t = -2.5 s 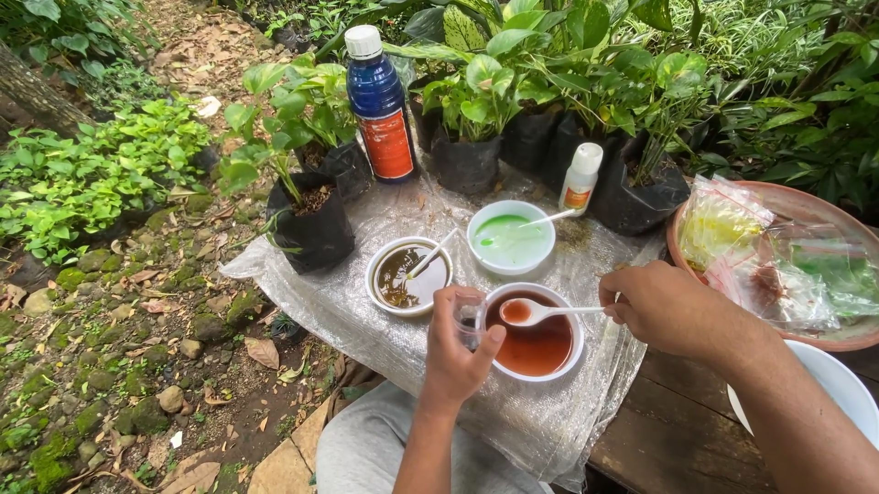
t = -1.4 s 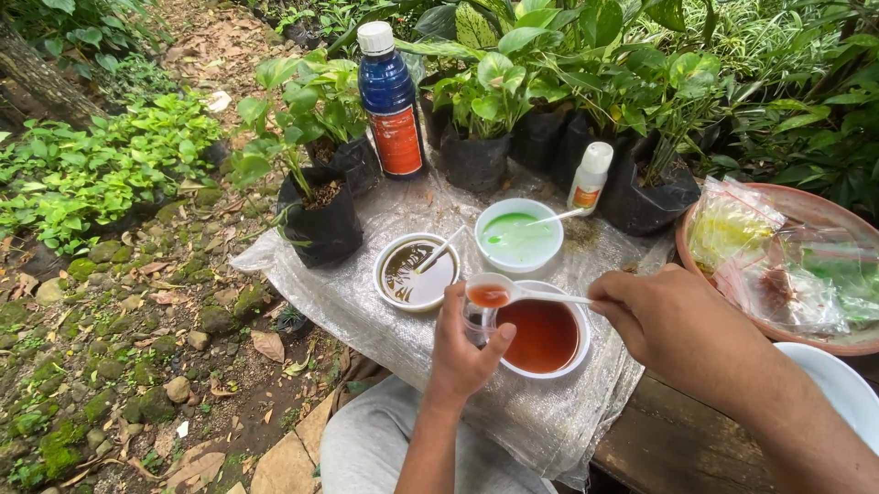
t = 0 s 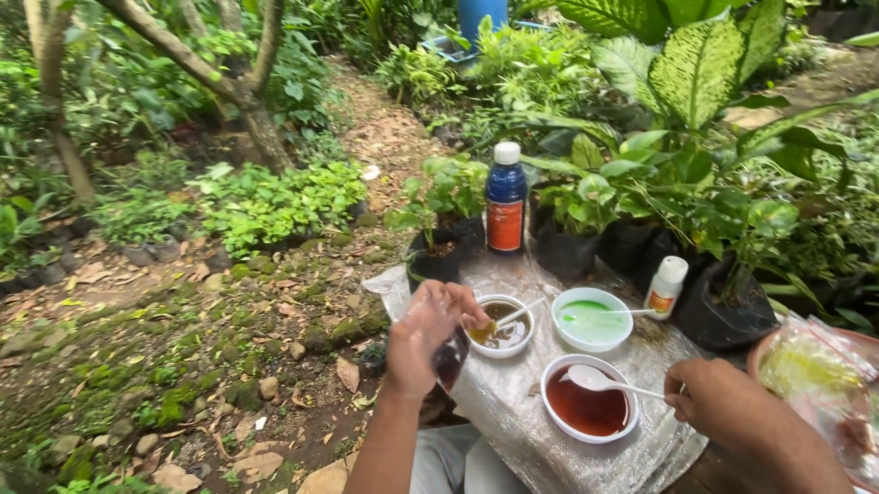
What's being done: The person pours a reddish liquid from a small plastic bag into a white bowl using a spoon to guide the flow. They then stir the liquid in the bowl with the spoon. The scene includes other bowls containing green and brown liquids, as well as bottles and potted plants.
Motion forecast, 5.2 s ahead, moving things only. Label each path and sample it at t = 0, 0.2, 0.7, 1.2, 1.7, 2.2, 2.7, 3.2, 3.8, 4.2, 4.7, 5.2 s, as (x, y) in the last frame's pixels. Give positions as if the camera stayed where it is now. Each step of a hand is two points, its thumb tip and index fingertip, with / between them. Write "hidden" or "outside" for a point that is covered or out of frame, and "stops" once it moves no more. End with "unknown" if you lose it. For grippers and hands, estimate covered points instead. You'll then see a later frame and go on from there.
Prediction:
white plastic spoon: (614, 386) (612, 383) (610, 384) (608, 385) (611, 386) (613, 383) (606, 351) (578, 352) (576, 352) (614, 378) stops
small clear plastic bag: (444, 343) (410, 343) (473, 365) (530, 346) (544, 357) stops
left hand: (429, 316)/(445, 308) (372, 314)/(411, 298) (478, 340)/(471, 332) (552, 342)/(536, 334) (565, 356)/(546, 349) (573, 368)/(546, 354) (571, 366)/(553, 344) stops
right hand: (674, 401)/(677, 412) (675, 399)/(677, 411) (671, 401)/(673, 410) (661, 406)/(668, 408) (661, 406)/(670, 410) (667, 402)/(672, 402) (668, 376)/(667, 385) (637, 380)/(638, 383) (642, 383)/(644, 384) (681, 400)/(684, 411) (682, 405)/(672, 414) (677, 404)/(676, 411)

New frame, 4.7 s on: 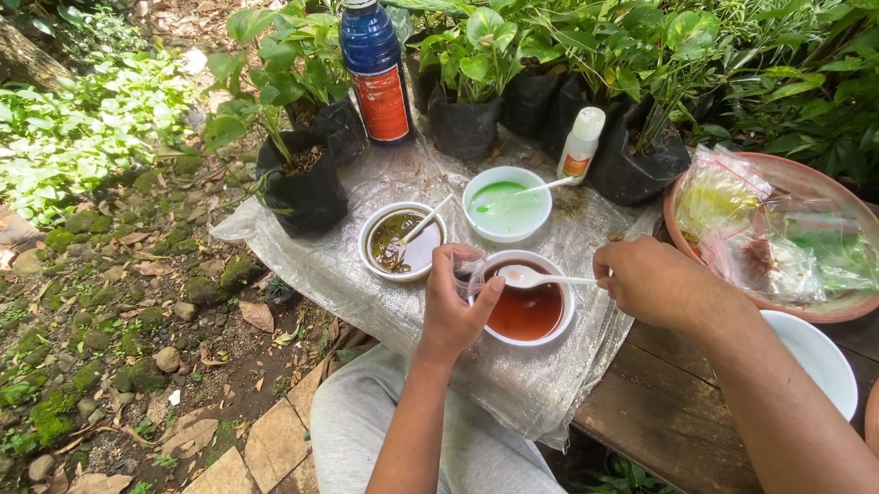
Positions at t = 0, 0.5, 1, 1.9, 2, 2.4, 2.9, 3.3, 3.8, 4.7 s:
white plastic spoon: (544, 279) (544, 275) (541, 247) (506, 261) (506, 262) (539, 248) (543, 279) (544, 279) (546, 262) (509, 264)
right hand: (620, 282)/(609, 292) (614, 282)/(612, 288) (611, 260)/(609, 267) (575, 271)/(578, 277) (573, 271)/(579, 280) (614, 261)/(616, 269) (612, 281)/(612, 291) (627, 281)/(612, 294) (616, 270)/(616, 280) (577, 278)/(581, 277)

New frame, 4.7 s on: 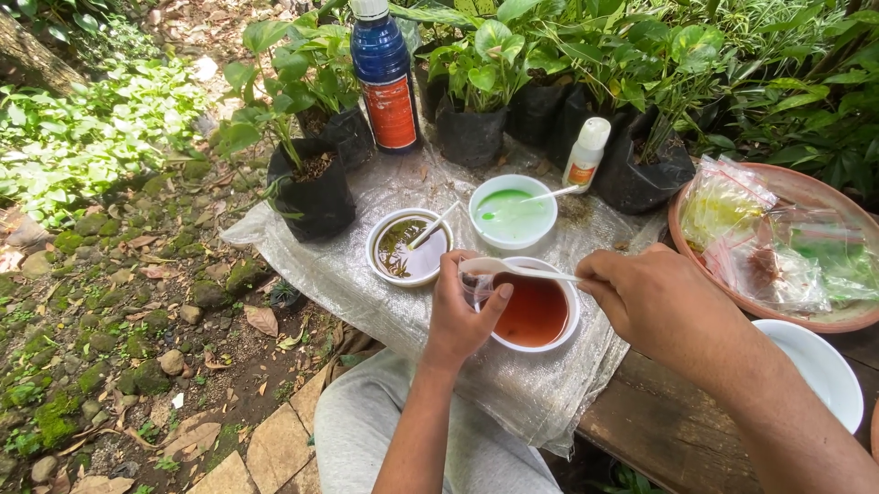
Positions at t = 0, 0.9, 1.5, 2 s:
white plastic spoon: (515, 270) (550, 286) (552, 275) (527, 254)
right hand: (583, 285)/(586, 284) (626, 289)/(616, 300) (625, 283)/(622, 289) (601, 268)/(600, 266)

